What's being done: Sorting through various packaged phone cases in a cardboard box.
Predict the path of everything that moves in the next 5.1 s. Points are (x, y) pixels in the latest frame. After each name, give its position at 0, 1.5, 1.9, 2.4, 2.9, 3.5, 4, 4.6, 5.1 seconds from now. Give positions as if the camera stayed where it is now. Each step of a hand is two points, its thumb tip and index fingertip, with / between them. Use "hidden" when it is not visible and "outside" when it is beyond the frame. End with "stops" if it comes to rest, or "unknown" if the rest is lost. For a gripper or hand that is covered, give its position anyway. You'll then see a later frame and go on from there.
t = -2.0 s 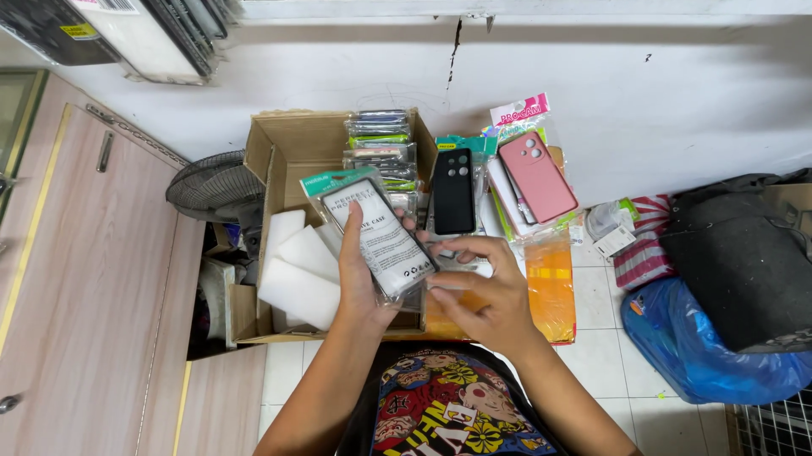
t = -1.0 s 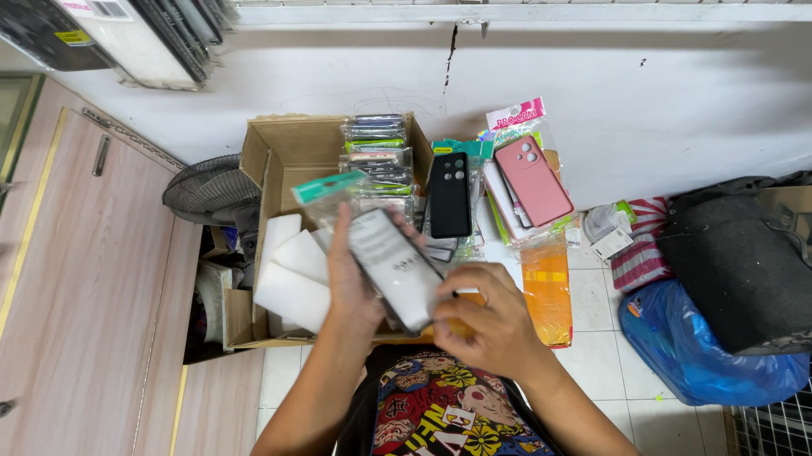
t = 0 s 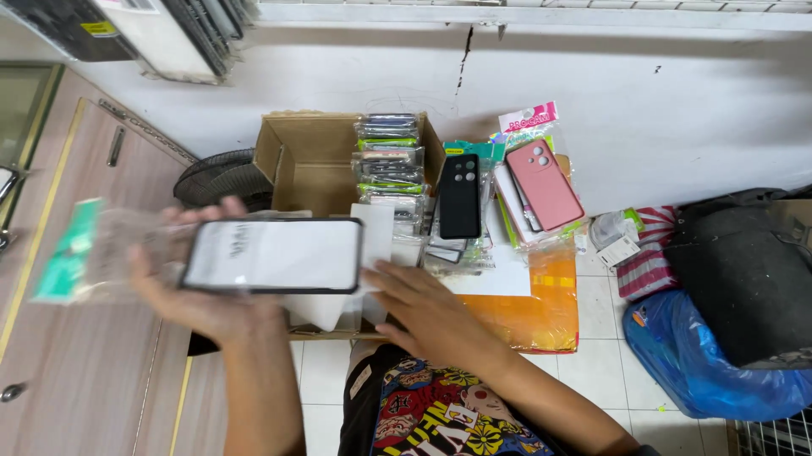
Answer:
black-rimmed phone case with teal packaging: (273, 255) (419, 247) (518, 184) (475, 187) stops
clear phone case: hidden hidden hidden hidden (371, 141) (396, 211) (406, 230) (411, 232) (418, 241)
plastic sleeve with holographic header: hidden hidden hidden hidden (380, 121) (387, 194) (399, 222) (405, 229) (403, 221)
left hand: (127, 254)/(165, 217) (427, 237)/(447, 215) (420, 240)/(403, 204) (409, 268)/(421, 238) (356, 220)/(336, 217) (399, 246)/(424, 197) (383, 201)/(427, 204) (390, 201)/(432, 210) (391, 198)/(429, 206)
right hand: (379, 326)/(378, 291) (457, 277)/(469, 280) (517, 206)/(520, 206) (482, 211)/(519, 171) (511, 232)/(524, 204) (466, 297)/(466, 278) (446, 318)/(439, 285) (451, 307)/(443, 267) (443, 313)/(461, 289)

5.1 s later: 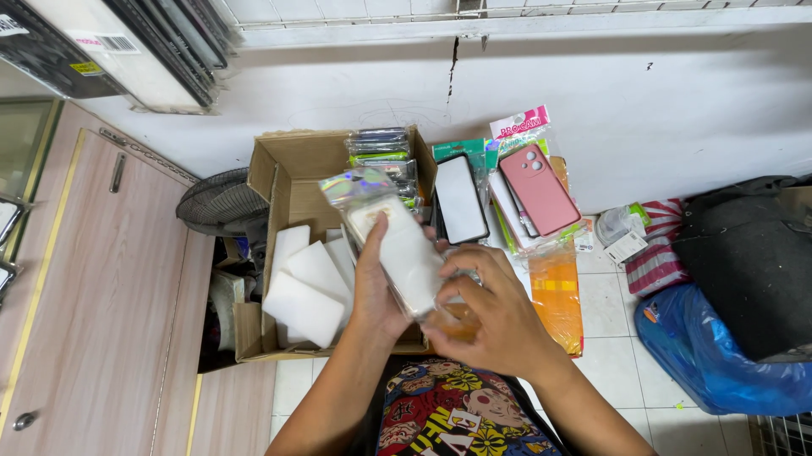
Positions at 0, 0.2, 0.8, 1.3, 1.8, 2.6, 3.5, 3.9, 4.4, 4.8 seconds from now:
clear phone case: (403, 256) (407, 291) (455, 271) (397, 263) (390, 265) (220, 284) (447, 215) (452, 197) stops
plastic sleeve with holographic header: (387, 237) (344, 228) (345, 228) (369, 235) (367, 241) (161, 283) (425, 193) (452, 177) (457, 183) (457, 183)
gray-rimmed phone case with holographic packaging: hidden hidden hidden hidden hidden hidden hidden hidden (390, 257) (368, 251)
white foam insert: hidden hidden hidden (401, 262) (395, 263) (329, 251) (313, 272) (313, 272) (313, 272) hidden
left hand: (375, 215)/(414, 219) (329, 206)/(370, 208) (324, 211)/(370, 204) (371, 223)/(416, 226) (362, 226)/(408, 231) (158, 290)/(205, 235) (407, 248)/(403, 228) (393, 261)/(391, 228) (386, 274)/(408, 248) (383, 283)/(376, 267)
right hand: (431, 326)/(446, 302) (457, 356)/(463, 333) (486, 333)/(504, 328) (435, 317)/(441, 305) (435, 317)/(431, 306) (367, 327)/(366, 291) (494, 239)/(492, 225) (477, 210)/(485, 197) (478, 235)/(503, 200) (499, 241)/(513, 214)

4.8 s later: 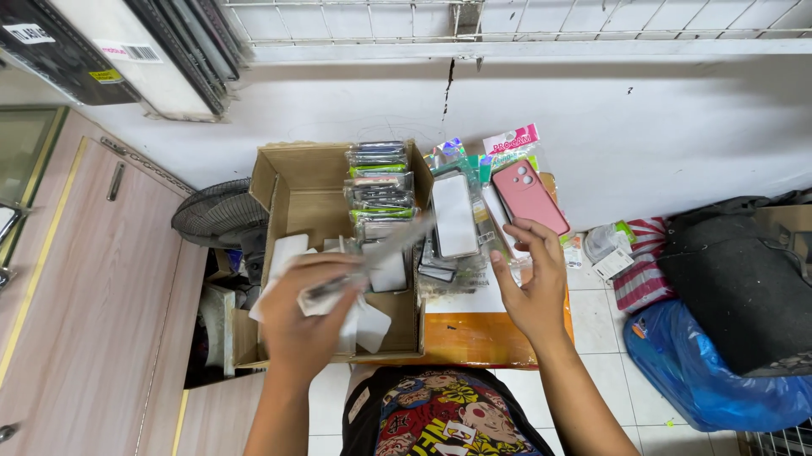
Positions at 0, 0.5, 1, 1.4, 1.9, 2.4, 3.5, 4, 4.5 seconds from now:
gray-rimmed phone case with holographic packaging: (368, 260) (381, 242) (353, 245) (381, 248) (375, 247) (383, 257) (389, 270) (237, 272) (370, 270)
white foam insert: hidden hidden hidden hidden hidden hidden (388, 270) (351, 248) (306, 290)
left hand: (382, 292)/(376, 275) (391, 263)/(388, 237) (351, 242)/(389, 217) (398, 255)/(417, 229) (348, 221)/(400, 220) (367, 226)/(412, 230) (364, 243)/(408, 237) (186, 258)/(239, 214) (364, 266)/(379, 221)
right hand: (493, 253)/(506, 227) (455, 306)/(456, 260) (464, 302)/(466, 303) (424, 299)/(432, 280) (437, 315)/(437, 310) (427, 308)/(429, 294) (436, 322)/(430, 300) (379, 322)/(388, 277) (427, 286)/(403, 278)

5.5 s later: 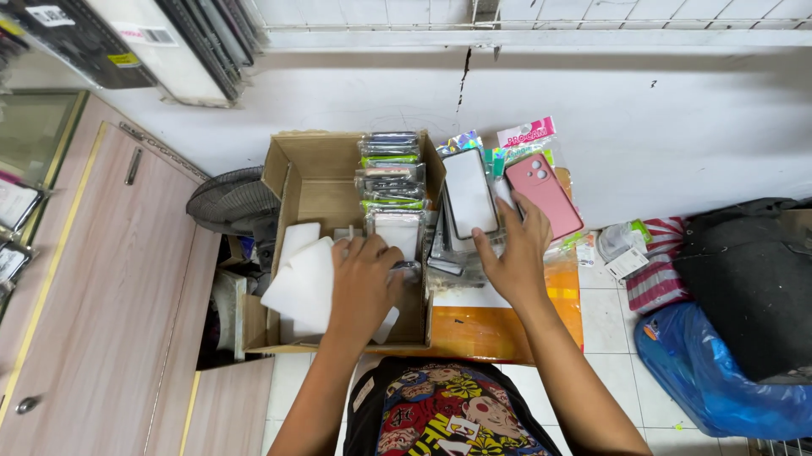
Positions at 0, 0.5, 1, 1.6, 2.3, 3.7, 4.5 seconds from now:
black and clear phone case with teal Amor packaging: (393, 263) (387, 227) (387, 236) (383, 250) (389, 253) (389, 276) (375, 273)
white foam insert: hidden hidden hidden hidden hidden (393, 239) (312, 273)
left hand: (398, 275)/(398, 262) (413, 271)/(406, 239) (391, 273)/(427, 227) (380, 232)/(416, 211) (356, 221)/(411, 220) (351, 238)/(398, 232) (358, 270)/(387, 239)
right hand: (476, 233)/(499, 200) (463, 282)/(462, 234) (444, 297)/(446, 277) (429, 307)/(433, 283) (431, 316)/(429, 297) (430, 326)/(444, 273) (428, 283)/(410, 263)

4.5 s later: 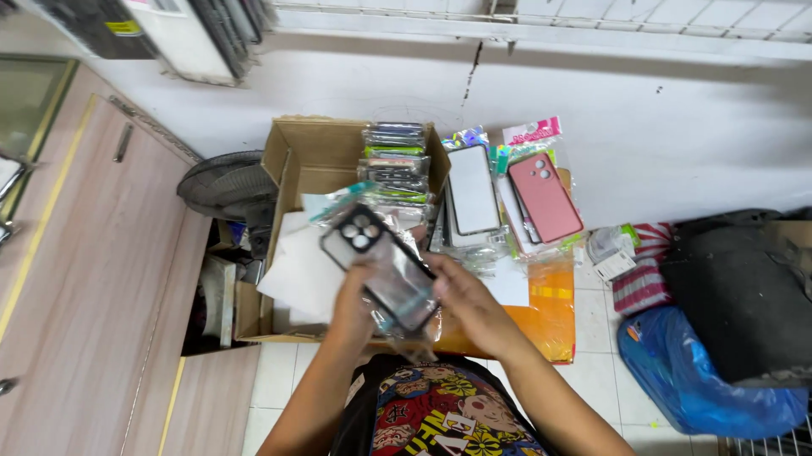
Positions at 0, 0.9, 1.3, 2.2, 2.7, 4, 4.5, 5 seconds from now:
black and clear phone case with teal Amor packaging: (383, 269) (481, 187) stops
pink-rimmed phone case with teal Amor packaging: hidden (399, 227) (441, 211) (433, 233) (439, 229) (442, 243) (412, 243) (310, 216)
white foam insert: hidden hidden hidden hidden hidden (442, 244) (416, 244) (474, 168)
left hand: (367, 265)/(396, 235) (403, 245)/(405, 227) (435, 271)/(419, 247) (416, 189)/(461, 193) (419, 193)/(455, 208) (412, 197)/(454, 195) (378, 196)/(423, 206) (255, 186)/(305, 176)
right hand: (437, 282)/(418, 261) (503, 192)/(540, 158) (460, 282)/(475, 233) (474, 321)/(475, 317) (466, 284)/(470, 277) (471, 306)/(481, 294) (442, 300)/(446, 291) (483, 272)/(510, 233)

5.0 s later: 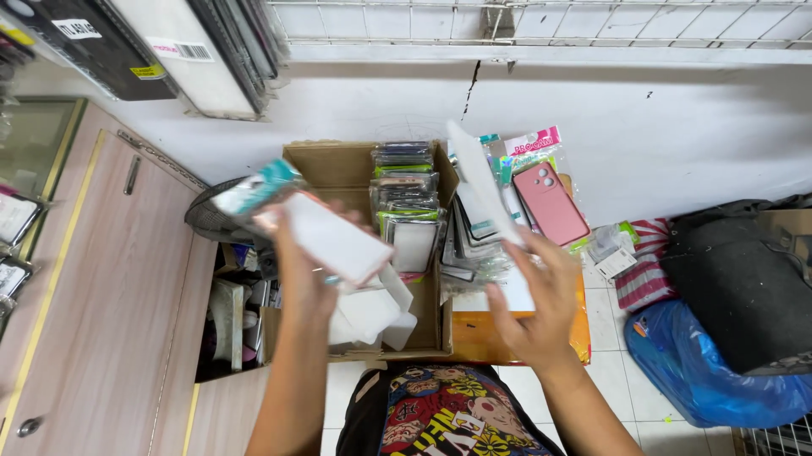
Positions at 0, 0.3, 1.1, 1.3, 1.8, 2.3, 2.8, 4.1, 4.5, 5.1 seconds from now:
pink-rimmed phone case with teal Amor packaging: (327, 237) (317, 243) (504, 190) (477, 197) (490, 195) stops
black-rimmed shockproof phone case: hidden hidden hidden (408, 248) (422, 185) (438, 240) (421, 242) (453, 311) (441, 276) (303, 264)
plastic sleeve with pink header: hidden hidden hidden hidden (422, 167) (436, 223) (416, 229) (362, 224) (409, 228) (259, 247)
white foam insert: hidden hidden hidden hidden hidden hidden hidden (454, 309) (446, 266) (397, 243)
left hand: (275, 212)/(319, 199) (260, 206)/(321, 179) (421, 252)/(415, 217) (417, 258)/(422, 234) (420, 241)/(398, 225) (439, 254)/(470, 234) (418, 225)/(450, 208) (340, 198)/(382, 202) (398, 239)/(438, 226) (238, 240)/(288, 205)
right hand: (497, 280)/(521, 242) (376, 347)/(371, 303) (507, 200)/(525, 170) (478, 206)/(497, 174) (502, 244)/(511, 207) (478, 291)/(470, 272) (479, 299)/(479, 263) (502, 355)/(512, 351) (485, 323)/(483, 311) (408, 332)/(419, 274)

